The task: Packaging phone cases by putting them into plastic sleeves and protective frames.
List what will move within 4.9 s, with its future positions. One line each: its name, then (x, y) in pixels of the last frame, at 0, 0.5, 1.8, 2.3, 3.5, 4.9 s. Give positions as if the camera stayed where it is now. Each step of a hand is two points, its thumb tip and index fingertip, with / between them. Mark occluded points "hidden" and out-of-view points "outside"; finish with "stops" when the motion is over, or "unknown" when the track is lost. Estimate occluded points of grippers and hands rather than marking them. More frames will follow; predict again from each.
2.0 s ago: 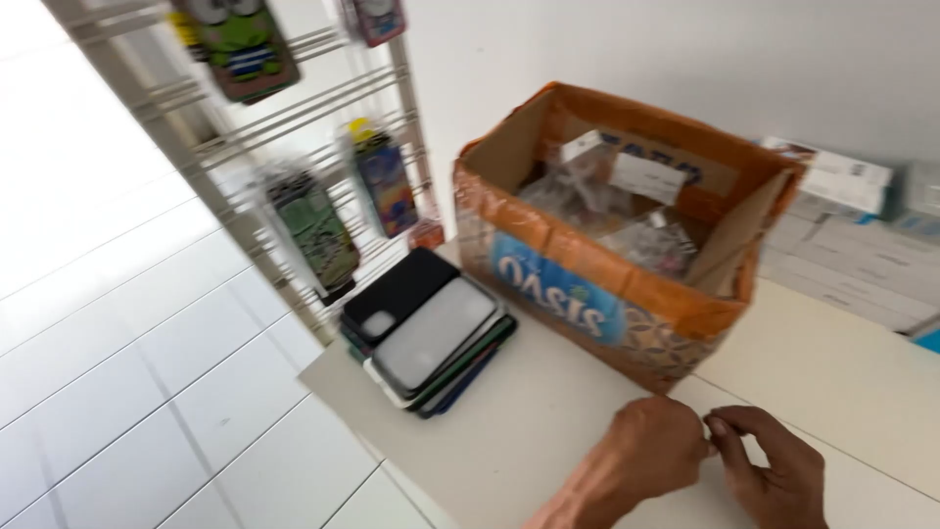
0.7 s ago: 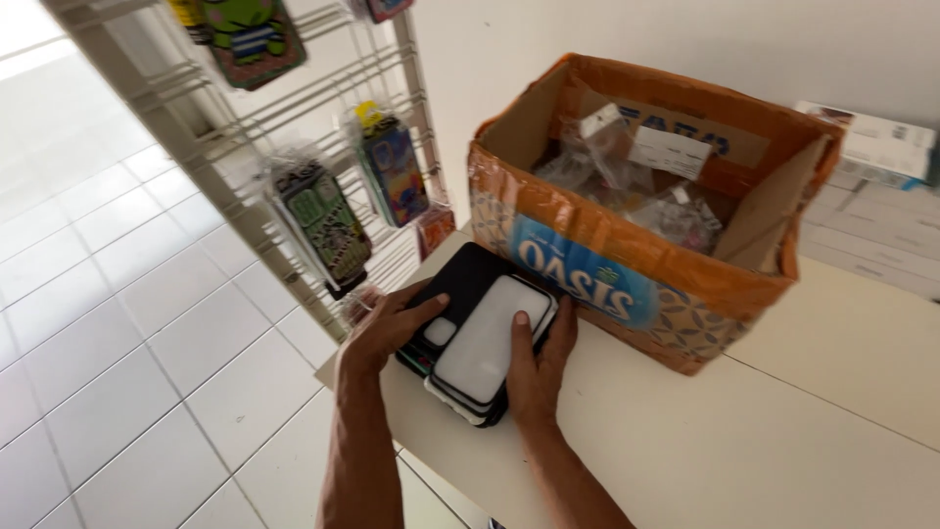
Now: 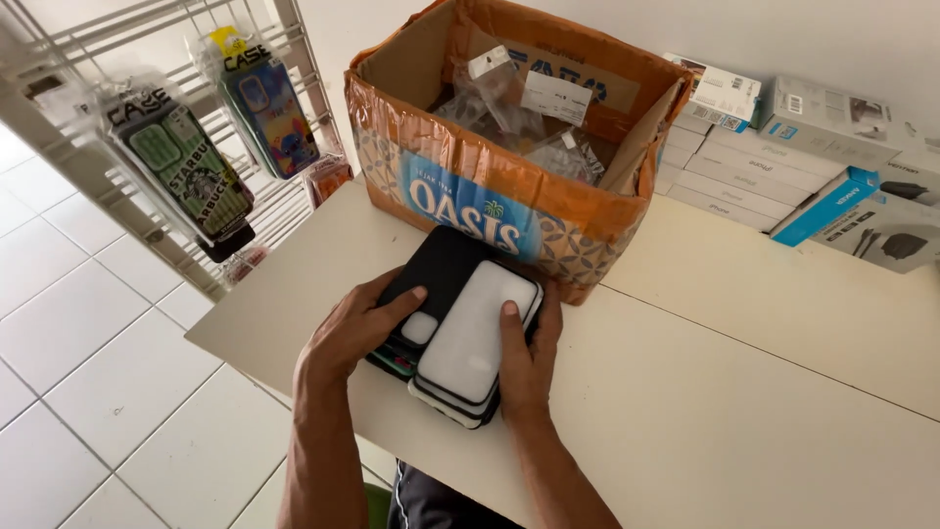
black phone case: (479, 332) (499, 336) (638, 357) (736, 348) (752, 297) (746, 300)
white foam insert: (479, 329) (498, 333) (638, 355) (736, 348) (752, 296) (748, 299)
left hand: (435, 287)/(414, 273) (475, 299)/(455, 272) (631, 358)/(609, 330) (736, 348)/(719, 324) (735, 306)/(733, 292) (744, 299)/(742, 293)
right hand: (512, 294)/(553, 277) (514, 300)/(565, 272) (656, 312)/(655, 296) (783, 322)/(782, 310) (772, 328)/(779, 311) (753, 324)/(766, 305)

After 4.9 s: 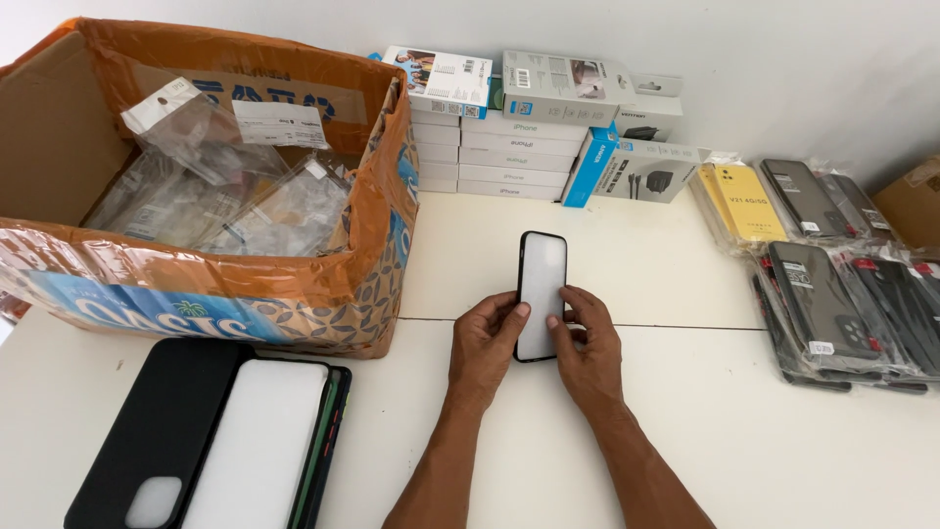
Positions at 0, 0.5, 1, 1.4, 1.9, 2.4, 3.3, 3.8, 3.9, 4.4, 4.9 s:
black phone case: (540, 295) (537, 295) (541, 296) (530, 298) (518, 294) (468, 277) (538, 282) (542, 269) (540, 272) (515, 285) (510, 286)
white foam insert: (542, 294) (539, 294) (543, 294) (532, 296) (523, 277) (588, 274) (445, 399) (445, 399) (443, 399) (465, 404) (488, 331)
left hand: (530, 303)/(531, 294) (511, 304)/(513, 288) (524, 308)/(526, 296) (532, 322)/(521, 289) (514, 314)/(517, 297) (450, 297)/(450, 279) (494, 310)/(491, 297) (516, 369)/(498, 331) (509, 405)/(489, 338) (491, 387)/(478, 355) (468, 289)/(450, 295)
right hand: (553, 317)/(561, 292) (549, 320)/(557, 296) (557, 321)/(558, 299) (545, 320)/(549, 297) (553, 323)/(545, 297) (633, 299)/(627, 285) (581, 306)/(578, 298) (572, 310)/(570, 294) (564, 313)/(562, 295) (548, 331)/(529, 315) (558, 326)/(537, 304)

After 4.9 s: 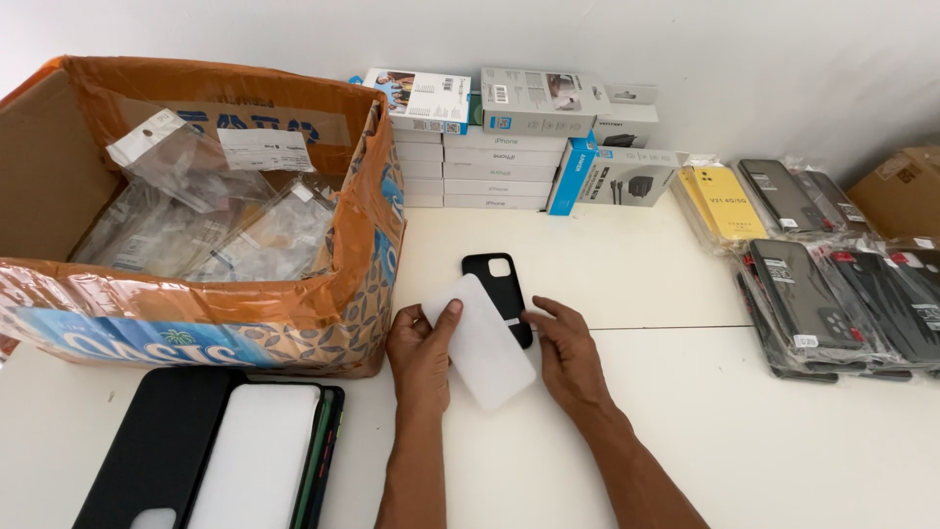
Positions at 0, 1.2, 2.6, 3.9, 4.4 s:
black phone case: (498, 297) (494, 317) (515, 320) (512, 371) (504, 357)
white foam insert: (477, 342) (547, 294) (515, 315) (512, 368) (503, 356)
left hand: (457, 302)/(439, 308) (479, 332)/(472, 301) (489, 311)/(503, 292) (482, 299)/(496, 334) (464, 296)/(486, 325)
right hand: (547, 334)/(525, 313) (575, 306)/(559, 306) (547, 317)/(550, 306) (534, 333)/(532, 304) (535, 329)/(540, 301)

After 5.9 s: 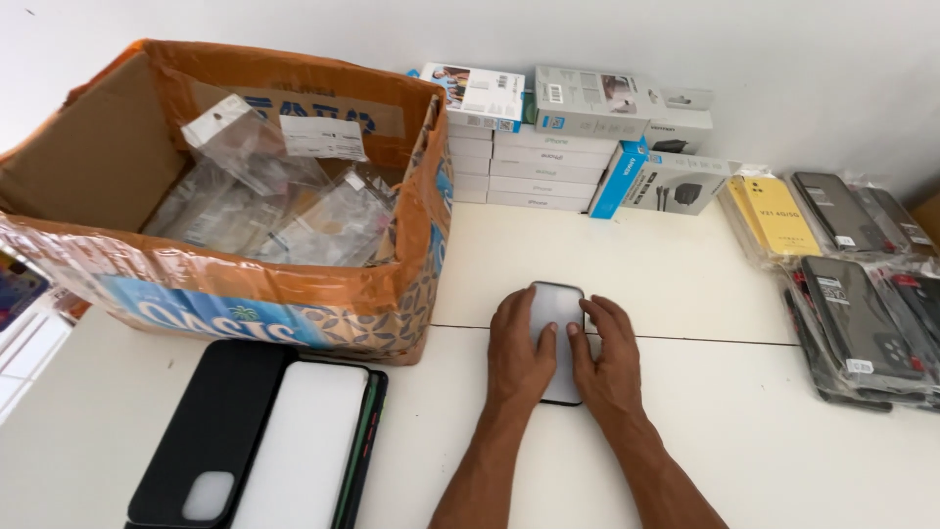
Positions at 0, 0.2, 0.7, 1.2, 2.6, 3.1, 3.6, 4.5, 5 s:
black phone case: (557, 342) (562, 347) (498, 302) stops
plastic sleeve with white header and yellow label: (247, 151) (247, 151) (247, 151) (242, 138) (158, 57) (92, 16) (98, 62) hidden hidden
clear plastic sleeve: hidden hidden hidden hidden hidden hidden (260, 59) (261, 100) outside
left hand: (549, 325)/(533, 287) (559, 326)/(554, 291) (311, 89)/(329, 93) (255, 144)/(203, 127) (133, 52)/(121, 32) (102, 51)/(88, 38) (91, 92)/(79, 65) (210, 58)/(210, 52) outside
right hand: (576, 324)/(584, 302) (579, 320)/(577, 301) (422, 156)/(416, 139) (303, 135)/(303, 127) (281, 121)/(265, 116) (285, 209)/(269, 223) (316, 98)/(255, 48) (319, 58)/(297, 36) (359, 1)/outside

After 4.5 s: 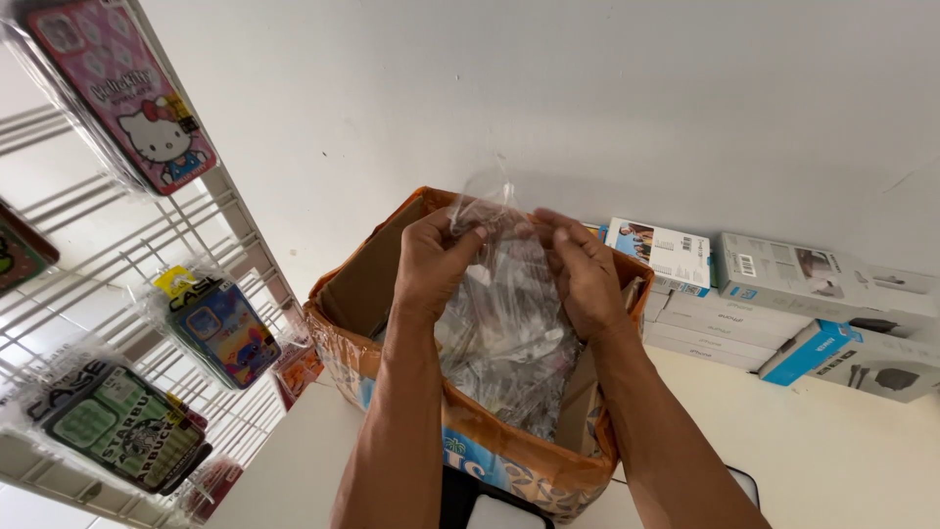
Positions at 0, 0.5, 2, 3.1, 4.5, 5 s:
clear plastic sleeve: (507, 257) (579, 210) (733, 509) outside outside outside
left hand: (484, 229)/(484, 224) (547, 149)/(556, 160) (736, 445)/(724, 432) (768, 472)/(762, 442) outside/(757, 493) (715, 517)/(713, 473)
right hand: (557, 228)/(539, 208) (636, 220)/(619, 213) (763, 518)/(763, 484) (798, 501)/(795, 485) (895, 499)/(907, 476) (883, 514)/(875, 494)

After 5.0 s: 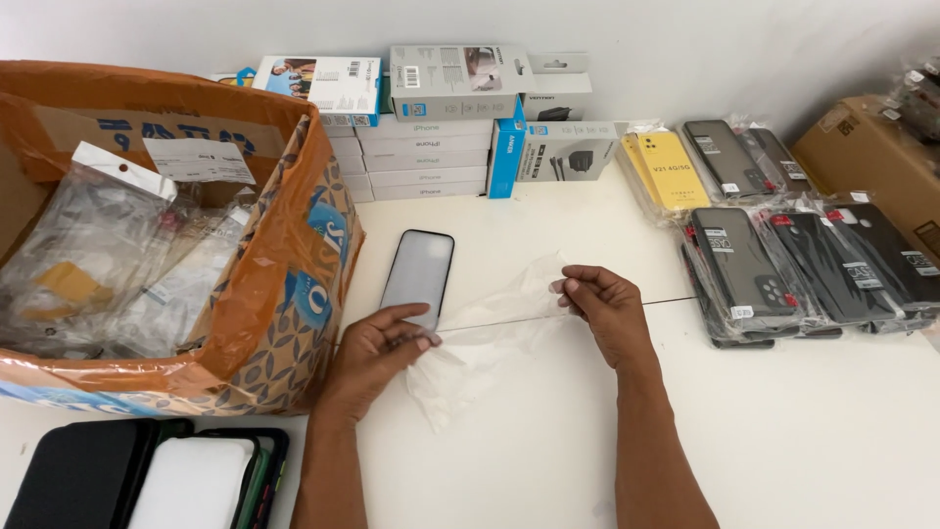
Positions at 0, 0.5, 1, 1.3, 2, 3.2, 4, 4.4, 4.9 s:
clear plastic sleeve: (489, 335) (475, 339) (494, 308) (481, 313) (490, 321) (435, 253) (430, 247) (435, 253) (516, 332)
left hand: (428, 345)/(429, 306) (418, 335)/(413, 301) (416, 316)/(406, 286) (419, 308)/(407, 282) (434, 315)/(426, 286) (452, 285)/(458, 278) (457, 280)/(461, 282) (459, 282)/(464, 280) (519, 353)/(515, 356)
right hand: (566, 284)/(563, 271) (546, 297)/(547, 282) (576, 280)/(577, 270) (574, 275)/(585, 258) (545, 293)/(552, 286) (501, 299)/(487, 282) (524, 282)/(510, 274) (544, 274)/(516, 273) (607, 254)/(554, 262)

